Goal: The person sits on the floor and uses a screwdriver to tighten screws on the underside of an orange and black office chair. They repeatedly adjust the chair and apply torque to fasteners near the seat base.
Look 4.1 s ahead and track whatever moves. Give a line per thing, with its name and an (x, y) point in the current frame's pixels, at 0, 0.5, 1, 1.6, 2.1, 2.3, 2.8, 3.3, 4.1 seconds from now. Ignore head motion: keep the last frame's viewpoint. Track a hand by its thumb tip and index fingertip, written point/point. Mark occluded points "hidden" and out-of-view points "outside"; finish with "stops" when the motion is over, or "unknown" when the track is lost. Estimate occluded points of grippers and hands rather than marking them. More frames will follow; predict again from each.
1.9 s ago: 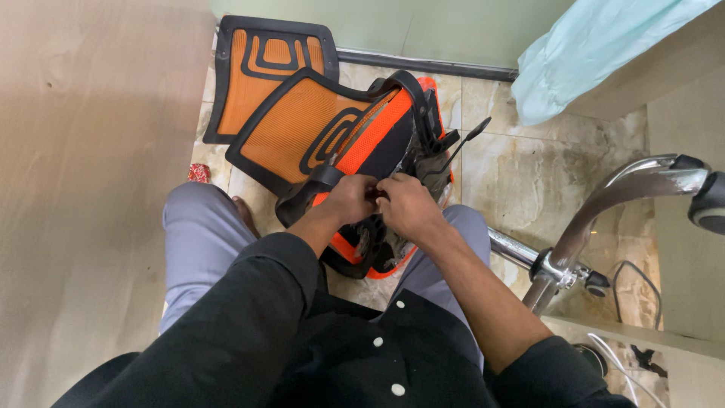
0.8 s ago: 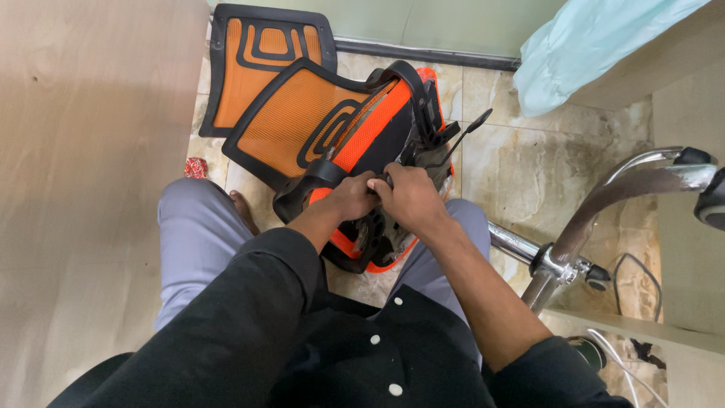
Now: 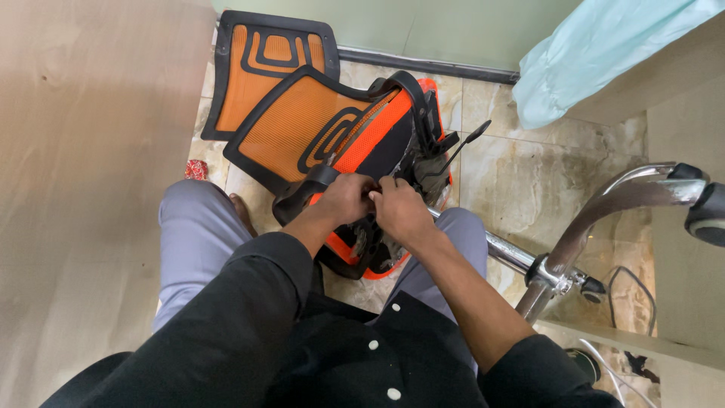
dark-handled screwdriver: (373, 193) (374, 193) (378, 190) (383, 188) (380, 189) (381, 186) (386, 188) stops
right hand: (372, 194)/(381, 186) (378, 184)/(390, 185) (378, 191)/(385, 181) (379, 189)/(389, 186) (383, 194)/(383, 179) (381, 189)/(385, 179) (386, 194)/(386, 173) (386, 195)/(384, 177) (379, 194)/(386, 184)

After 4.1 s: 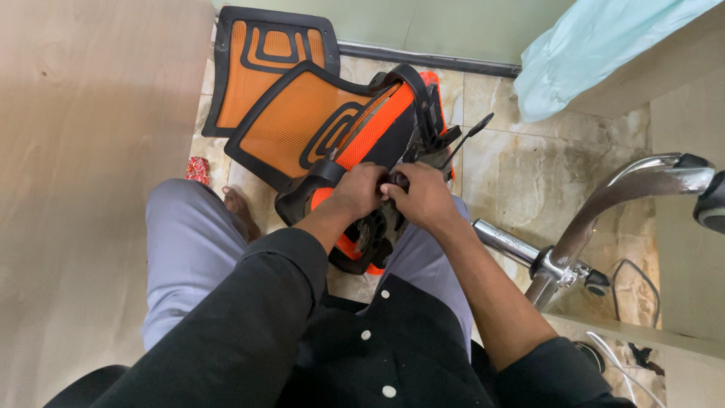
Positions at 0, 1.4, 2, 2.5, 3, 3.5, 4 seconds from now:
right hand: (385, 191)/(393, 180) (385, 178)/(398, 180) (382, 184)/(394, 179) (387, 182)/(396, 184) (386, 181)/(395, 177) (385, 174)/(396, 178) (390, 170)/(401, 178)

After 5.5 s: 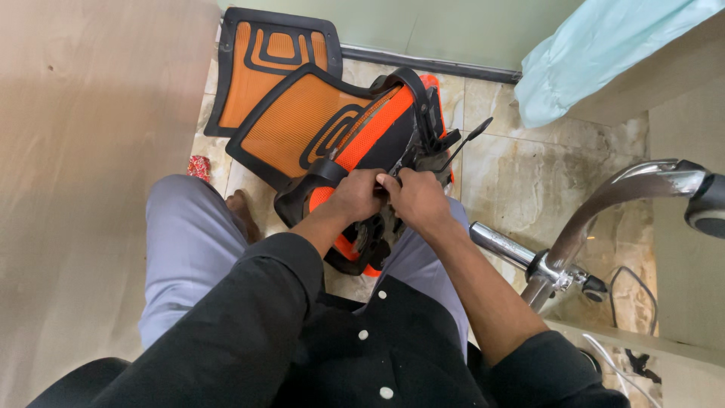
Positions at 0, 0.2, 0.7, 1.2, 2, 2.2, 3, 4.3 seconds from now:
right hand: (384, 181)/(401, 194) (387, 196)/(384, 177) (384, 193)/(386, 172) (382, 191)/(388, 186) (388, 181)/(394, 189) (389, 189)/(390, 181) (387, 179)/(397, 190) (388, 184)/(394, 186)

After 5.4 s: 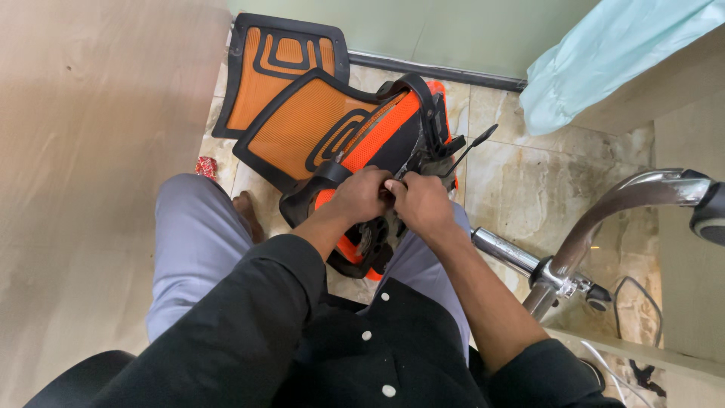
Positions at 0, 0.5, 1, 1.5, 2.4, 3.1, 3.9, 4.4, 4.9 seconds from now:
dark-handled screwdriver: (390, 190) (395, 189) (393, 189) (397, 189) (397, 187) (394, 188) (388, 188) (393, 189) (411, 182)
left hand: (390, 202)/(392, 188) (395, 205)/(393, 191) (392, 204)/(391, 188) (393, 204)/(396, 185) (392, 200)/(395, 183) (393, 205)/(389, 191) (386, 207)/(385, 192) (393, 201)/(396, 190) (409, 199)/(414, 181)
right hand: (391, 184)/(406, 190) (395, 193)/(405, 190) (392, 194)/(400, 192) (388, 199)/(395, 178) (393, 197)/(394, 173) (390, 187)/(403, 189) (383, 197)/(394, 195) (386, 188)/(400, 176) (407, 182)/(415, 181)

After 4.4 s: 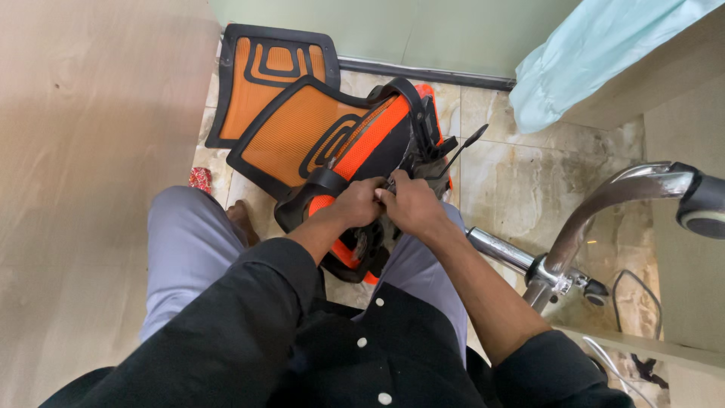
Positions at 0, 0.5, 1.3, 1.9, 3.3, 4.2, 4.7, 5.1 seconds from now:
dark-handled screwdriver: (385, 189) (403, 182) (378, 181) (359, 177) (364, 168) (372, 171) (369, 165) (376, 167)
left hand: (386, 202)/(389, 189) (402, 200)/(406, 181) (380, 196)/(375, 190) (363, 193)/(361, 183) (361, 187)/(365, 169) (374, 192)/(372, 175) (372, 179)/(367, 172) (374, 186)/(370, 174)
right hand: (378, 189)/(392, 176) (398, 183)/(407, 181) (373, 184)/(381, 170) (358, 183)/(356, 161) (351, 180)/(374, 171) (366, 169)/(385, 173) (366, 171)/(385, 169) (371, 172)/(392, 171)

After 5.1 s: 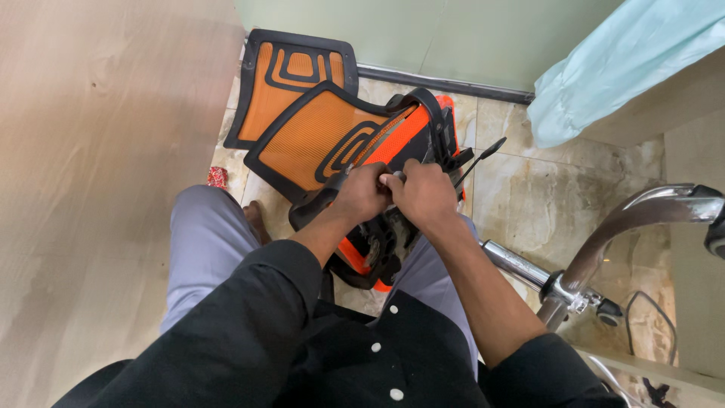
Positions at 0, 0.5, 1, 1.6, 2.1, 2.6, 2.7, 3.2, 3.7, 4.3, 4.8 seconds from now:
right hand: (391, 182)/(410, 182) (384, 183)/(402, 179) (381, 189)/(395, 173) (385, 190)/(385, 171) (388, 189)/(390, 170) (384, 186)/(404, 181) (384, 183)/(406, 179) (384, 179)/(402, 180) (379, 179)/(401, 176) (382, 183)/(405, 183) (384, 177)/(404, 181)

